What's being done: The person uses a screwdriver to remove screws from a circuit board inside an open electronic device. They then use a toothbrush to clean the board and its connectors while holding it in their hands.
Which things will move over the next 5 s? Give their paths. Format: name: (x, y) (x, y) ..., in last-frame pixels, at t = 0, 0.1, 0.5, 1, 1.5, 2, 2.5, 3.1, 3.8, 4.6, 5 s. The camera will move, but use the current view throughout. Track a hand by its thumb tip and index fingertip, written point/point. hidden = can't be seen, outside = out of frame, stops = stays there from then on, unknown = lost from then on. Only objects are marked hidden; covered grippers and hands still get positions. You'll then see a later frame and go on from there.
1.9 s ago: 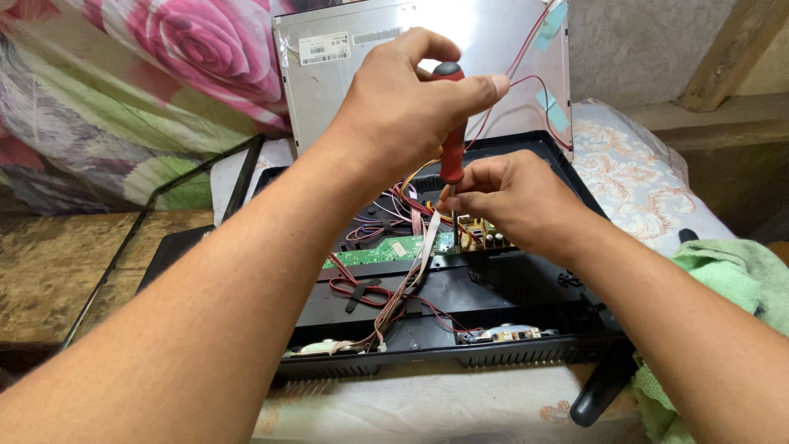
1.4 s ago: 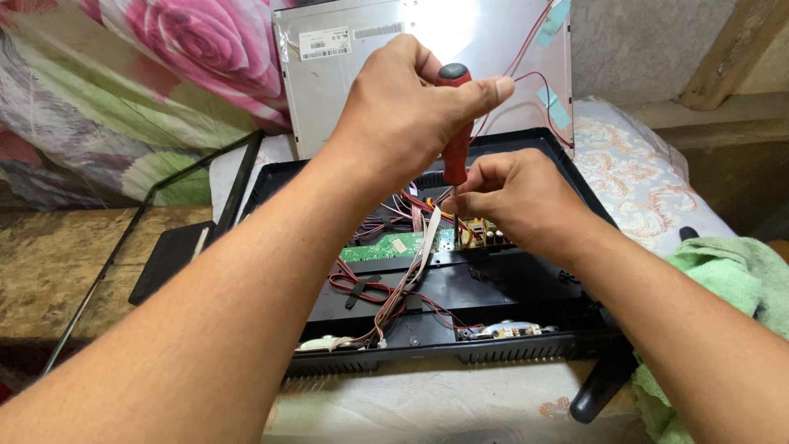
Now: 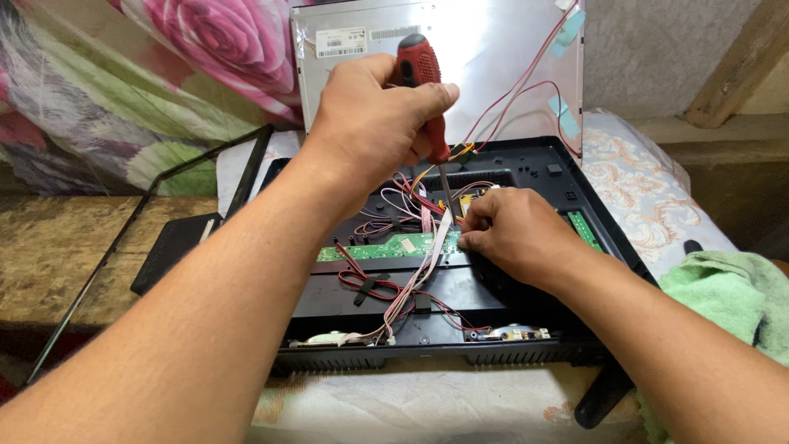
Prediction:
red-handled screwdriver: (434, 133) (429, 130) (372, 114) (274, 202) (278, 203) (300, 219) (390, 298) (395, 310) stops
left hand: (456, 86)/(443, 102) (446, 84)/(432, 103) (376, 70)/(373, 93) (244, 189)/(261, 197) (250, 193)/(265, 197) (269, 210)/(281, 215) (374, 301)/(370, 289) (376, 301)/(358, 287) (301, 237)/(302, 236) (261, 264)/(269, 257) (328, 229)/(331, 225)
right hand: (464, 243)/(471, 235) (462, 243)/(471, 236) (466, 240)/(482, 236) (461, 241)/(482, 235) (465, 238)/(481, 243) (457, 209)/(475, 220) (454, 195)/(464, 210) (392, 244)/(402, 259) (372, 218)/(384, 235) (470, 218)/(475, 232) (476, 222)/(486, 236)

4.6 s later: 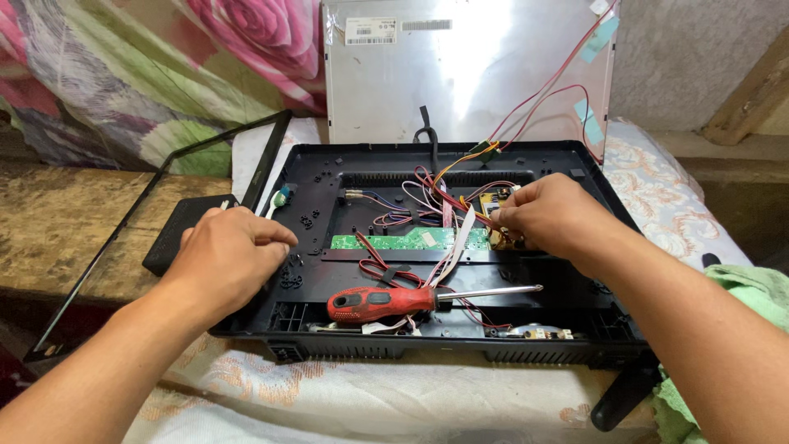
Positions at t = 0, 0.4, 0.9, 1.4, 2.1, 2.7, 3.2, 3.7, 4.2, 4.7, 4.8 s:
black plastic port cover strip: (419, 255) (419, 255) (419, 255) (419, 255) (419, 255) (422, 253) (424, 246) (424, 235) (450, 232) (592, 190) (610, 175)
left hand: (284, 247)/(290, 241) (352, 217)/(354, 214) (340, 240)/(339, 240) (345, 231)/(340, 237) (347, 230)/(342, 234) (352, 234)/(349, 237) (349, 228)/(349, 233) (351, 223)/(352, 228) (349, 232)/(349, 235) (349, 199)/(345, 201) (348, 186)/(344, 190)
right hand: (492, 217)/(496, 232) (498, 222)/(506, 237) (475, 233)/(473, 228) (471, 229)/(474, 230) (481, 224)/(479, 223) (507, 263)/(504, 250) (513, 250)/(506, 237) (515, 221)/(505, 220) (548, 193)/(533, 206) (702, 154)/(682, 168) (740, 149)/(713, 158)

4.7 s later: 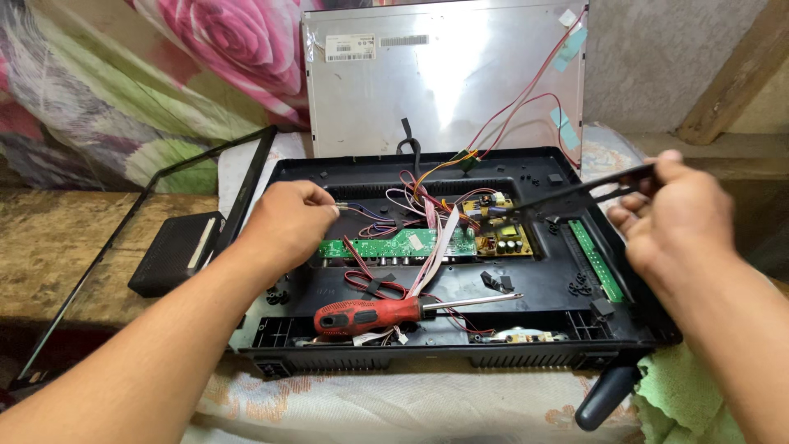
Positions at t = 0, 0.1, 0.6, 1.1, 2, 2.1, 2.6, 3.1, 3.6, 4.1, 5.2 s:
black plastic port cover strip: (570, 194) (587, 179) (444, 165) (342, 160) (315, 169) (317, 168) stops
left hand: (334, 211)/(330, 213) (332, 199)/(329, 202) (361, 139)/(368, 176) (304, 188)/(309, 198) (292, 191)/(280, 179) (294, 194)/(282, 178) (306, 196)/(292, 170) (332, 263)/(342, 236) (347, 258)/(348, 233) (355, 261)/(352, 229) (348, 252)/(331, 233)
right hand: (671, 156)/(653, 170) (706, 150)/(682, 159) (570, 121)/(538, 124) (493, 174)/(489, 181) (481, 229)/(482, 215) (479, 231)/(481, 215) (485, 233)/(490, 206) (483, 231)/(493, 215) (465, 255)/(462, 217) (465, 254)/(466, 230) (437, 244)/(441, 243)

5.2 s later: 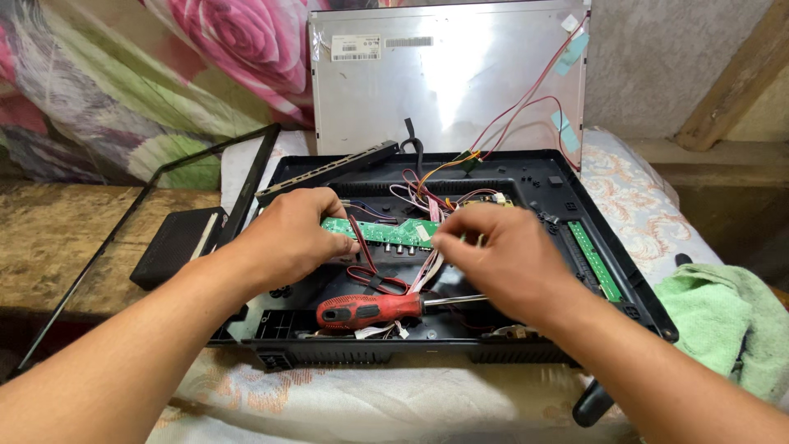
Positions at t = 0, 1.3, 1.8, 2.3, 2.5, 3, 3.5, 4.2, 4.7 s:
long green circuit board: (397, 233) (386, 240) (384, 236) (379, 241) (383, 243) (382, 244) (380, 244) stops
left hand: (352, 249)/(335, 229) (354, 224)/(339, 243) (349, 221)/(332, 232) (353, 223)/(341, 226) (351, 235)/(339, 236) (349, 234)/(327, 231) (351, 232)/(336, 230) (351, 231)/(333, 225) (351, 224)/(347, 226)
right hand: (440, 243)/(444, 241) (391, 251)/(389, 237) (372, 247)/(370, 232) (379, 257)/(374, 239) (378, 257)/(373, 238) (376, 256)/(371, 236) (376, 258)/(372, 237) (376, 256)/(370, 237) (369, 245)/(366, 229)

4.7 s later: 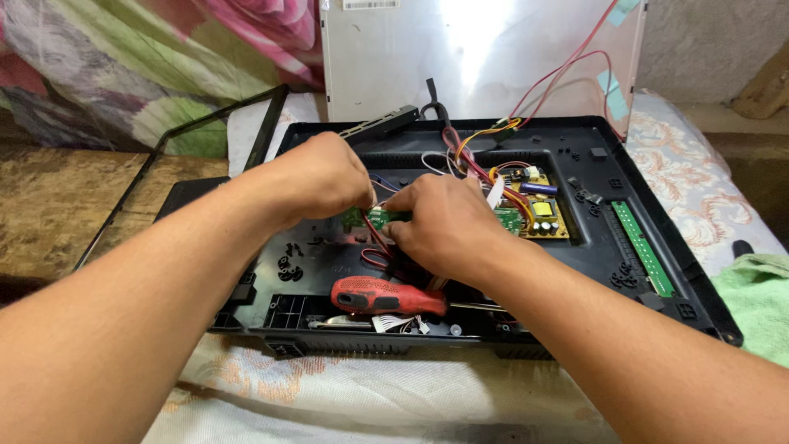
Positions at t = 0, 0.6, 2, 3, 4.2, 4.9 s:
left hand: (368, 205)/(364, 208) (363, 218)/(376, 218) (374, 214)/(362, 215) (379, 216)/(370, 220) (359, 221)/(359, 219) (357, 211)/(359, 219)
right hand: (388, 230)/(385, 211) (391, 242)/(381, 221) (392, 238)/(392, 226) (391, 238)/(387, 219) (391, 242)/(388, 227) (391, 240)/(393, 223)

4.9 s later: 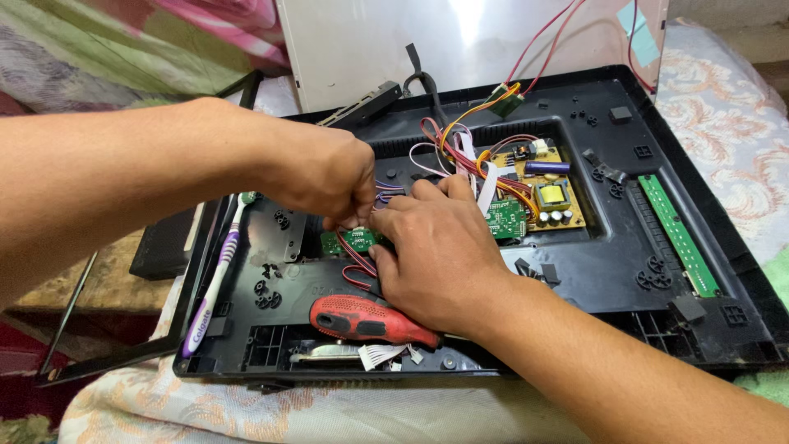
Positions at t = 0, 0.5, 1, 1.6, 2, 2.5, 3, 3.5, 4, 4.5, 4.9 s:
long green circuit board: (392, 238) (390, 236) (395, 228) (388, 159) (409, 174) (365, 154) (363, 152) (399, 132) (406, 134) (424, 108) (526, 102)
red and black cable with white plug: (361, 268) (359, 265) (363, 263) (369, 284) stops
left hand: (337, 223)/(341, 231) (350, 223)/(350, 224) (336, 219)/(308, 224) (366, 159)/(361, 171) (332, 113)/(344, 144) (294, 65)/(312, 95) (279, 40)/(302, 81) (315, 2)/(323, 44) (296, 51)/(308, 72) outside/(359, 50) (389, 60)/(393, 110)
right hand: (375, 255)/(377, 234) (376, 255)/(376, 242) (377, 245)/(381, 234) (377, 174)/(378, 155) (554, 101)/(539, 100) (425, 230)/(509, 138) (497, 217)/(507, 147) (467, 252)/(482, 210) (503, 246)/(520, 195) (487, 186)/(487, 157) (513, 167)/(506, 173)

